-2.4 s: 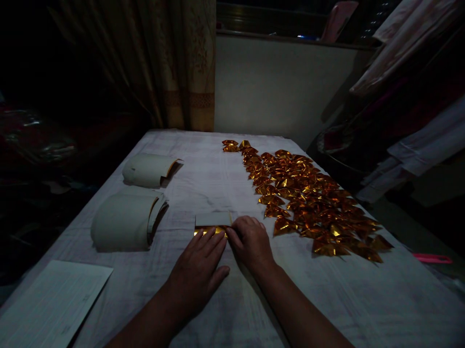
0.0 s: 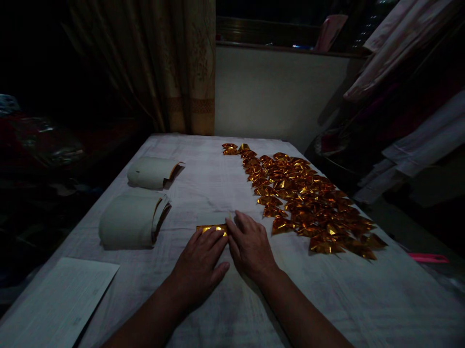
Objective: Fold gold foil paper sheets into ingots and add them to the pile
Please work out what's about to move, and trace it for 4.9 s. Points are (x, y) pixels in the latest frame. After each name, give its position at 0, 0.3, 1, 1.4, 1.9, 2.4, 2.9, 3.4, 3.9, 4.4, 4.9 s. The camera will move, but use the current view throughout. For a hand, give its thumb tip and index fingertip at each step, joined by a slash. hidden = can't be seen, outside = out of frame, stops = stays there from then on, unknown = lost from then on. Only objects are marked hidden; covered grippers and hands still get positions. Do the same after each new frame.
gold foil paper sheet: (214, 226) (215, 227) (214, 229) (215, 229) (213, 230) (213, 229) (218, 234) (220, 234) (221, 235) stops
left hand: (224, 260)/(230, 238) (225, 261)/(229, 238) (201, 264)/(202, 239) (195, 259)/(202, 239) (208, 248)/(211, 241) (204, 254)/(209, 232) (209, 260)/(215, 240) (206, 246)/(211, 242) (210, 247)/(212, 244) (217, 254)/(216, 254) (212, 249)/(211, 252)
right hand: (231, 237)/(224, 222) (227, 248)/(227, 227) (226, 247)/(231, 225) (200, 260)/(201, 234) (218, 256)/(222, 229) (216, 256)/(222, 229) (225, 250)/(231, 226) (228, 247)/(236, 226) (228, 248)/(236, 226) (223, 251)/(219, 250) (222, 249)/(220, 251)

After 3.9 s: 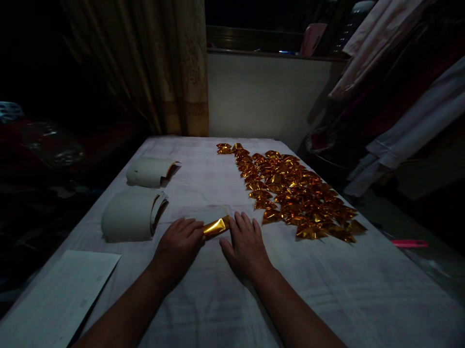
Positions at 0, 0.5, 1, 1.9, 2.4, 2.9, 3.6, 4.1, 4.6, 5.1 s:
left hand: (203, 236)/(206, 234) (211, 242)/(210, 243) (206, 239)/(205, 241) (205, 234)/(202, 240) (204, 236)/(201, 241) (204, 236)/(202, 240) (204, 236)/(213, 234) stops
right hand: (222, 238)/(229, 219) (216, 241)/(213, 241) (215, 239)/(214, 241) (216, 235)/(216, 236) stops

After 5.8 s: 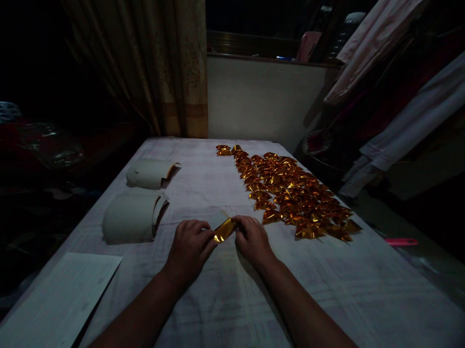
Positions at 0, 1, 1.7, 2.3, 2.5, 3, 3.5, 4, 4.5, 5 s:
gold foil paper sheet: (222, 231) (216, 236) (210, 234) stops
left hand: (215, 239)/(216, 237) (214, 240)/(218, 238) (213, 247)/(221, 237) (211, 249)/(221, 239) (211, 248)/(220, 239) (212, 247)/(219, 240) (211, 247)/(219, 239) (211, 254)/(217, 246) (213, 254)/(216, 249) (213, 251)/(213, 256)
right hand: (241, 234)/(230, 222) (222, 241)/(216, 236) (223, 236)/(222, 237) (224, 232)/(223, 236) (224, 232)/(224, 234) (223, 232)/(224, 234) (223, 232)/(224, 233) (228, 230)/(224, 231) (220, 233)/(224, 232) (224, 229)/(224, 232)

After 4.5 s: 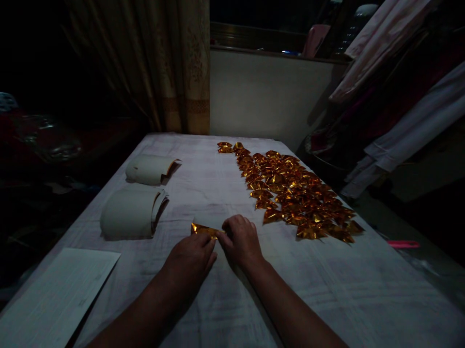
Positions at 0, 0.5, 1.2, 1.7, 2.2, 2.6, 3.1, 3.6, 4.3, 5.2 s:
left hand: (212, 252)/(215, 247) (212, 250)/(212, 254) (194, 236)/(199, 234) (200, 235)/(202, 233) (203, 236)/(202, 236) (203, 237)/(200, 241) (202, 234)/(204, 230) (202, 235)/(204, 228) (198, 233)/(198, 225) (204, 269)/(205, 239)
right hand: (220, 231)/(224, 230) (224, 228)/(224, 231) (219, 237)/(216, 237) (215, 243)/(216, 237) (214, 246)/(214, 235) (216, 236)/(218, 238) (220, 231)/(221, 234) (223, 230)/(220, 228) (211, 251)/(210, 227) (218, 250)/(219, 227)

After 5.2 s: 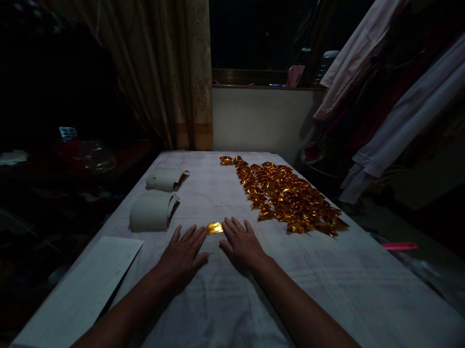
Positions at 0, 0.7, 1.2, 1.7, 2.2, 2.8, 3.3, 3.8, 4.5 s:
gold foil paper sheet: (215, 228) (219, 227) (218, 226) (225, 227) (222, 229) (218, 232) stops
left hand: (208, 255)/(210, 233) (204, 246)/(210, 229) (204, 231)/(208, 227) (220, 230)/(224, 224) (214, 231)/(219, 234) (212, 250)/(223, 239) (214, 254)/(222, 244) (212, 254)/(223, 246) (212, 255)/(224, 242)
right hand: (220, 241)/(221, 223) (227, 243)/(226, 226) (226, 244)/(227, 225) (229, 243)/(228, 224) (237, 238)/(228, 226) (227, 239)/(225, 241) (224, 244)/(223, 243) (223, 241)/(222, 241) (221, 238)/(223, 239)

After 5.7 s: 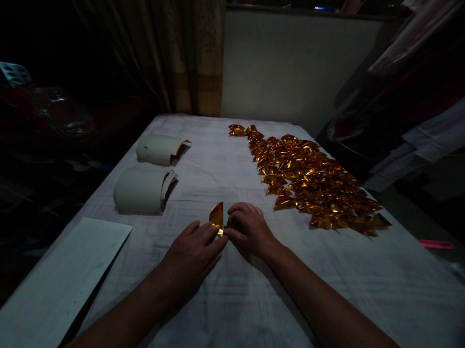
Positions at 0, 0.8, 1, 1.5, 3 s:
left hand: (217, 250)/(229, 240) (218, 250)/(228, 242) (217, 248)/(226, 242) (210, 238)/(215, 235) (220, 243)/(229, 237)
right hand: (226, 230)/(229, 226) (233, 221)/(233, 218) (239, 215)/(232, 207) (246, 220)/(232, 204) (229, 235)/(227, 233)

